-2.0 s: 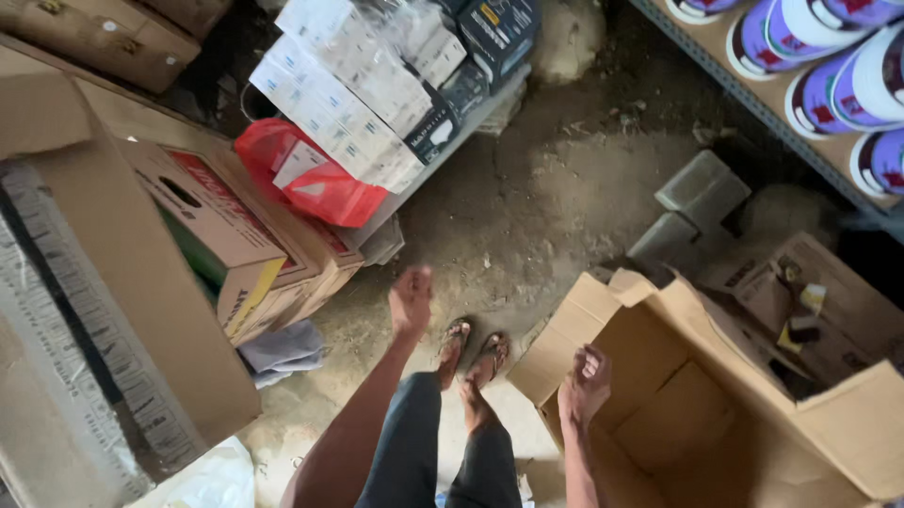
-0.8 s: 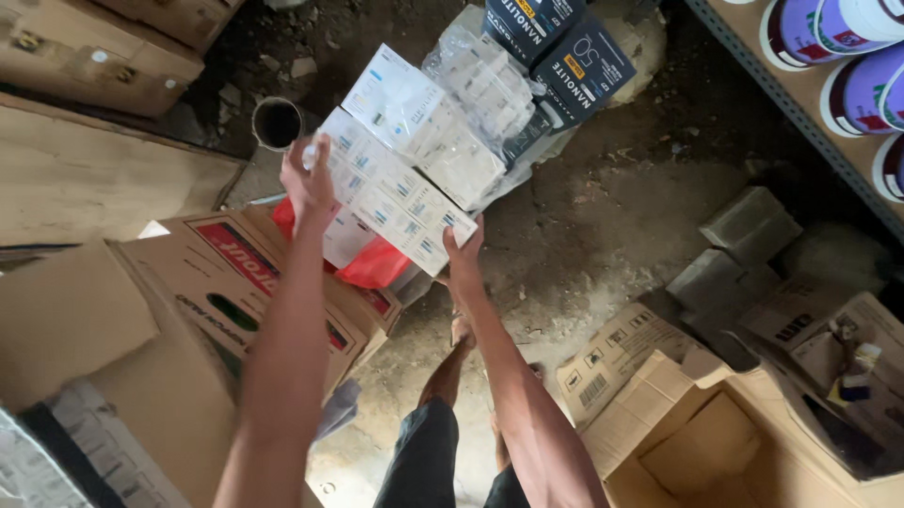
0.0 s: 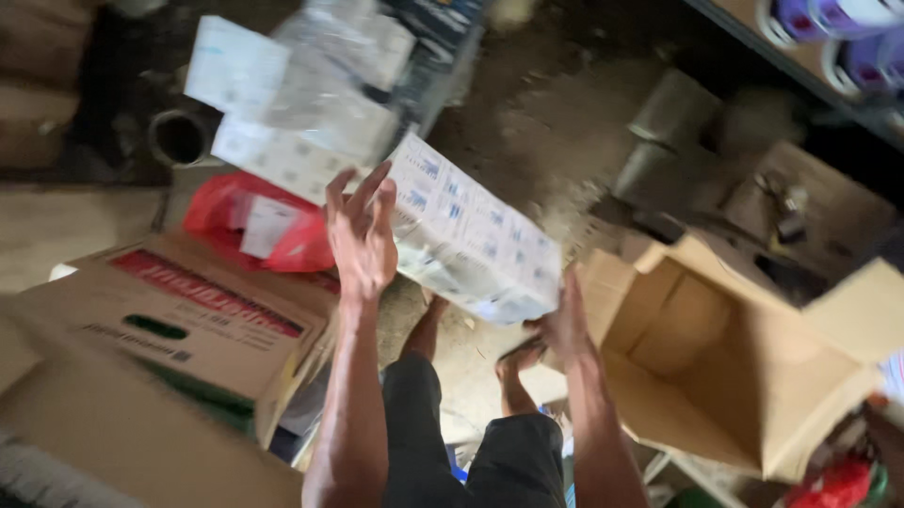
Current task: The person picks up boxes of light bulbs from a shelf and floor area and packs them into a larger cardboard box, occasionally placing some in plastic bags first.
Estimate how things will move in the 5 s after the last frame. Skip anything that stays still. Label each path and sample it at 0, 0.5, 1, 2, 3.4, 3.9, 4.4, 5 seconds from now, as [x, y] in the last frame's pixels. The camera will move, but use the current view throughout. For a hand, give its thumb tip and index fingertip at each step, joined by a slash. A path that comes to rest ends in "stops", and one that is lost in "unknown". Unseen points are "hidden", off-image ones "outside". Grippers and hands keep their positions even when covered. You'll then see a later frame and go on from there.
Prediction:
white shrink-wrapped Pikolite bulb pack: [466, 233] [660, 326] [734, 419] [598, 329] [597, 336] [597, 334] [604, 344] [604, 344]
left hand: [387, 189]/[387, 173] [686, 283]/[644, 259] [793, 385]/[737, 358] [573, 302]/[566, 304] [568, 327]/[564, 303] [562, 334]/[562, 306] [607, 354]/[603, 333] [540, 349]/[547, 342]
right hand: [578, 274]/[534, 281] [839, 396]/[735, 345] [885, 480]/[807, 441] [653, 335]/[643, 339] [628, 344]/[635, 349] [625, 352]/[640, 346] [623, 366]/[620, 366] [637, 356]/[639, 353]

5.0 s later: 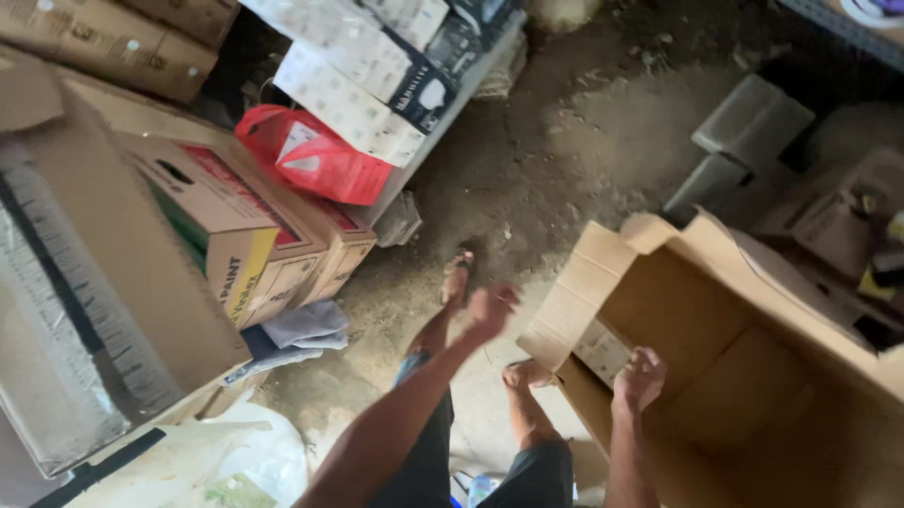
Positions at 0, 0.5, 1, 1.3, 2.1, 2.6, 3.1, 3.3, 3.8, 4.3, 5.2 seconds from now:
white shrink-wrapped Pikolite bulb pack: [346, 106] [346, 106] [376, 141] [377, 145] [385, 185] [492, 250] [721, 379] [702, 359] [642, 319] stops
left hand: [514, 303]/[523, 297] [280, 116]/[300, 126] [281, 56]/[283, 52] [279, 65]/[278, 74] [241, 97]/[273, 97] [391, 166]/[404, 171] [691, 315]/[683, 296] [682, 307]/[668, 299] [621, 281]/[610, 283] [612, 287]/[610, 288] [607, 308]/[596, 301]
right hand: [641, 351]/[646, 351] [500, 231]/[485, 219] [362, 128]/[389, 133] [353, 144]/[390, 154] [422, 184]/[418, 194] [554, 281]/[576, 290] [821, 457]/[824, 455] [783, 417]/[774, 410] [705, 351]/[699, 356] [696, 345]/[697, 356] [685, 355]/[682, 361]

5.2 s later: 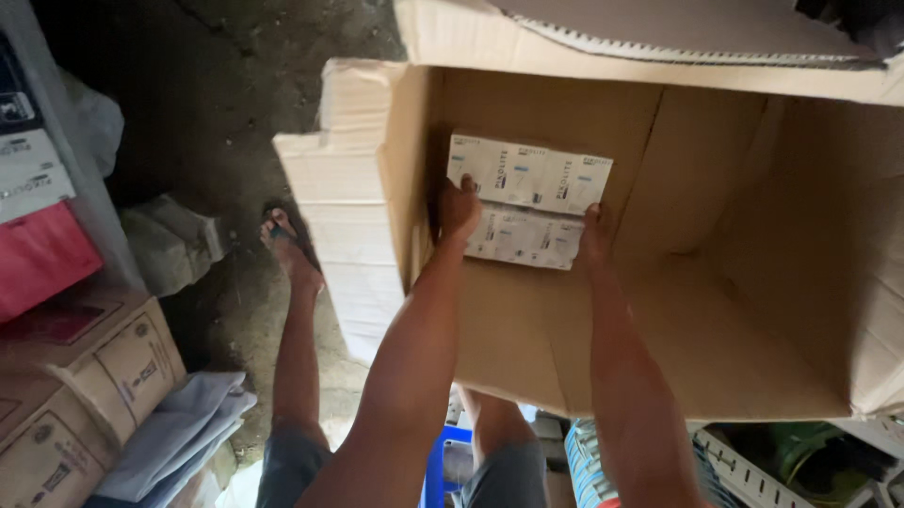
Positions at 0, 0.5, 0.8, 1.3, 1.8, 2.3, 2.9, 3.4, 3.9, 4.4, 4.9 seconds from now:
white shrink-wrapped Pikolite bulb pack: [31, 172] [31, 172] [31, 172] [31, 172] [31, 172] [24, 136] [43, 142] outside [54, 171] [101, 175] [112, 166]
left hand: [469, 195]/[457, 189] [460, 214]/[473, 207] [222, 255]/[213, 234] outside outside outside outside outside outside outside outside
right hand: [589, 198]/[596, 198] [565, 228]/[563, 202] [416, 222]/[430, 174] outside outside outside/[28, 175] outside outside outside/[7, 198] outside/[6, 171] outside/[25, 171]

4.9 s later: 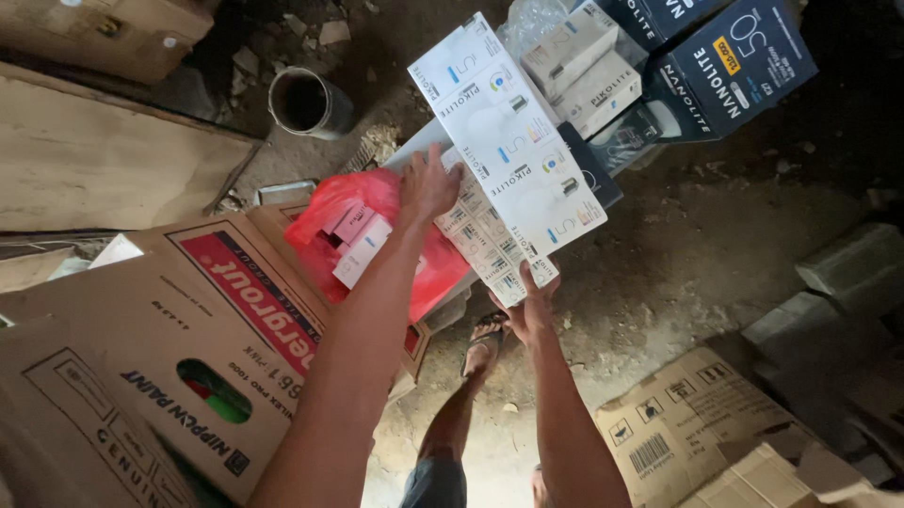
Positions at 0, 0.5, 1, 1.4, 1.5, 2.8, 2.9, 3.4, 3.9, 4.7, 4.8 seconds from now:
white shrink-wrapped Pikolite bulb pack: [490, 233] [537, 297] [637, 405] outside outside outside outside outside outside [807, 478] [800, 478]
left hand: [463, 178]/[445, 162] [498, 237]/[482, 222] [553, 331]/[533, 331] outside outside outside outside outside [820, 468]/[788, 441] [753, 423]/[743, 394] [745, 418]/[721, 393]
right hand: [526, 267]/[554, 269] [563, 317]/[588, 318] [703, 476]/[714, 459] outside outside outside outside outside outside outside/[820, 498] outside/[820, 495]

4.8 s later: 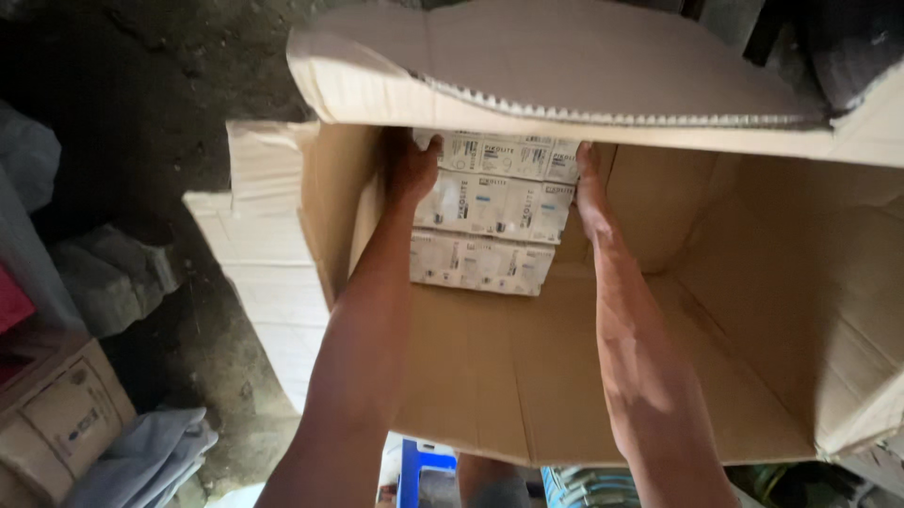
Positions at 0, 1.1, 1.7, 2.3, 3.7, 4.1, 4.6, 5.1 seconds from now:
white shrink-wrapped Pikolite bulb pack: [501, 154] [476, 134] stops
left hand: [436, 129]/[408, 121] [446, 236]/[425, 229] [247, 415]/[263, 405] outside outside unknown
right hand: [573, 134]/[587, 139] [574, 272]/[553, 256] [421, 336]/[432, 318] outside unknown

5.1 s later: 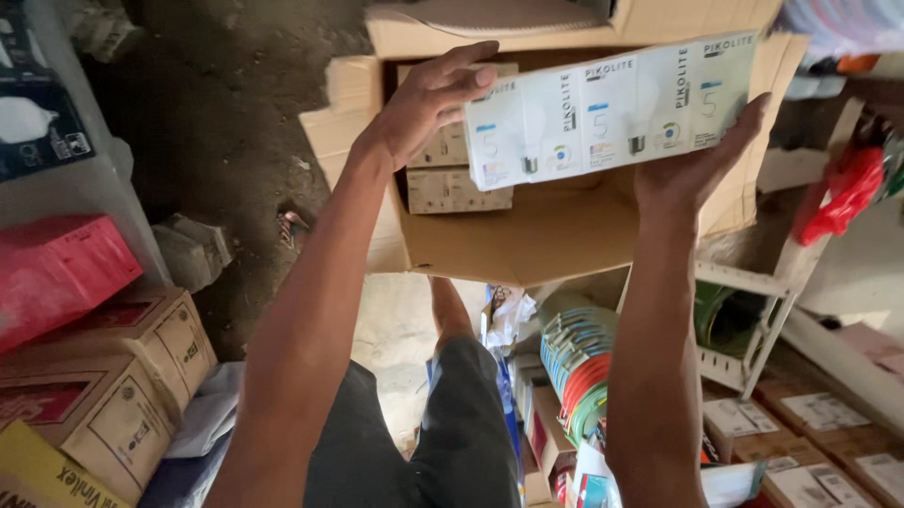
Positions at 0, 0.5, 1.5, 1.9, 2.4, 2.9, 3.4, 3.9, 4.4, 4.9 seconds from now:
long white Pikolite 5W bulb pack: [607, 113] [599, 193] [579, 200] [585, 186] [564, 199] [560, 193] [561, 195] [552, 206] stops
left hand: [486, 89]/[498, 54] [566, 191]/[513, 157] [560, 213]/[524, 186] [557, 198]/[541, 179] [528, 212]/[525, 196] [534, 199]/[535, 183] [529, 216]/[527, 189] [514, 241]/[500, 227] [430, 236]/[439, 231] [291, 245]/[303, 238]
right hand: [762, 114]/[717, 68] [705, 192]/[671, 177] [629, 197]/[629, 215] [626, 178]/[638, 186] [597, 194]/[609, 196] [589, 197]/[610, 188] [586, 205]/[597, 177] [532, 238]/[537, 225] [473, 240]/[464, 241] [382, 208]/[374, 206]

